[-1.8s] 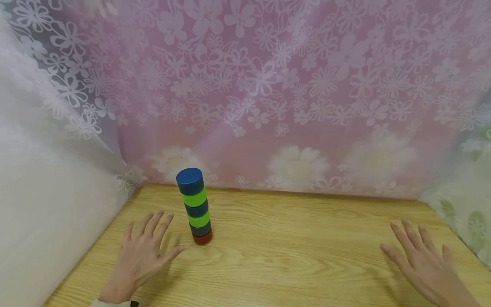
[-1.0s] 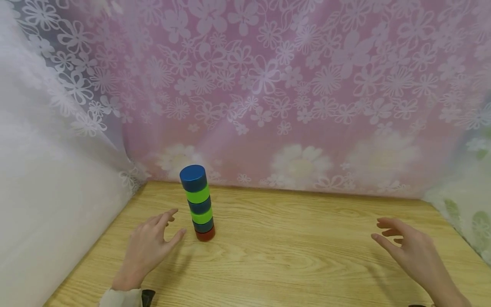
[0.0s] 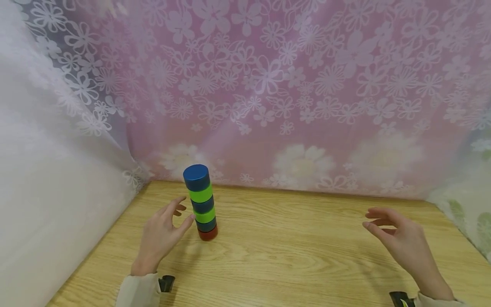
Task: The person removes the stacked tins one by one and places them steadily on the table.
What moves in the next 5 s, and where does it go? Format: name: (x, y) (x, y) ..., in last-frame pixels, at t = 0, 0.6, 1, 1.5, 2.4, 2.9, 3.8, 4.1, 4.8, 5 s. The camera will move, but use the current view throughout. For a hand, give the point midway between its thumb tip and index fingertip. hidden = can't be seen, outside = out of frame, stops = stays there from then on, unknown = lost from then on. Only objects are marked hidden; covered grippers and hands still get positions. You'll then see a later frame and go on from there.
left hand: (195, 206) (196, 203) (198, 200) (199, 197) (203, 196) stops
right hand: (368, 216) (354, 209) (344, 203) (331, 200) (302, 195) (286, 190) (259, 186) (248, 186) (233, 184) (229, 183)

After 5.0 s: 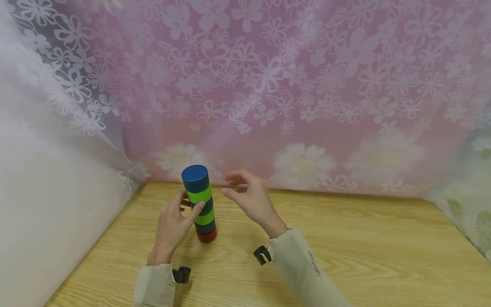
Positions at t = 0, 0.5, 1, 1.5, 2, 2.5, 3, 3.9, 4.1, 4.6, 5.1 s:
blue round tin: (196, 177) (196, 177) (196, 177) (195, 177) (197, 176) (206, 176) (217, 180) (237, 189) (240, 191) (246, 195) (252, 198)
right hand: (229, 184) (217, 180) (210, 176) (203, 176) (205, 175) (214, 175) (225, 180) (244, 188) (248, 191) (253, 196) (258, 197)

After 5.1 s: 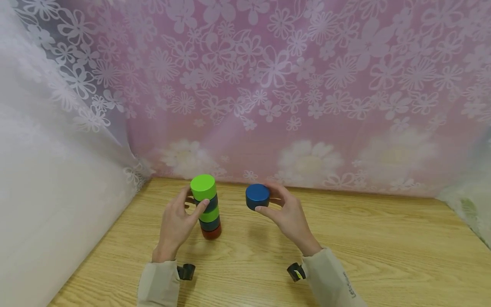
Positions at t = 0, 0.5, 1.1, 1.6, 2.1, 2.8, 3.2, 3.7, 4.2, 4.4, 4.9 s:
blue round tin: (258, 196) (262, 199) (264, 201) (268, 206) (271, 208) (274, 212) (274, 214) (276, 220) (276, 222) stops
right hand: (264, 195) (268, 199) (270, 201) (275, 205) (277, 207) (280, 211) (281, 214) (283, 220) (283, 223) (283, 224) (283, 219)

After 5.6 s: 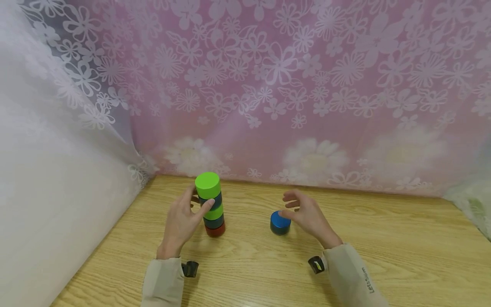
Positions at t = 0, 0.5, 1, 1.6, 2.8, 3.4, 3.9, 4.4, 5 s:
lime green round tin: (208, 185) (208, 185) (208, 185) (208, 185) (208, 185) (208, 185) (208, 185) (211, 183) (221, 183)
right hand: (286, 203) (280, 196) (269, 190) (256, 186) (229, 186) (221, 184) (218, 182) (219, 182) (228, 183)

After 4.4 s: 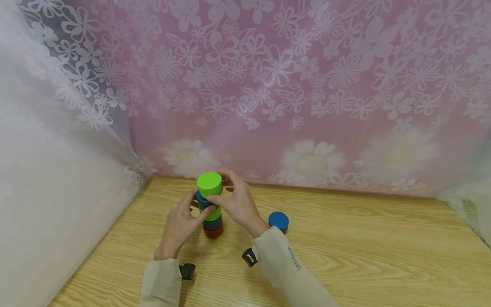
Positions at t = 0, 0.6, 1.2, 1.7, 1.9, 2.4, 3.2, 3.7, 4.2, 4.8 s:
lime green round tin: (209, 184) (220, 184) (232, 185) (240, 188) (244, 189) (253, 190) (265, 193) (274, 195) (283, 198) (291, 203)
right hand: (217, 183) (227, 184) (237, 185) (246, 188) (250, 189) (258, 191) (271, 195) (280, 196) (288, 200) (297, 205)

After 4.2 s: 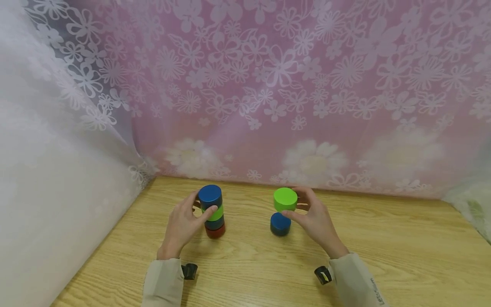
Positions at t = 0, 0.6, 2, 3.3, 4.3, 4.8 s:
lime green round tin: (285, 199) (294, 203) (303, 216) (302, 226) stops
left hand: (216, 198) (216, 199) (216, 199) (216, 199) (217, 200) (219, 209)
right hand: (291, 201) (299, 205) (309, 218) (308, 228) (300, 200) (289, 195)

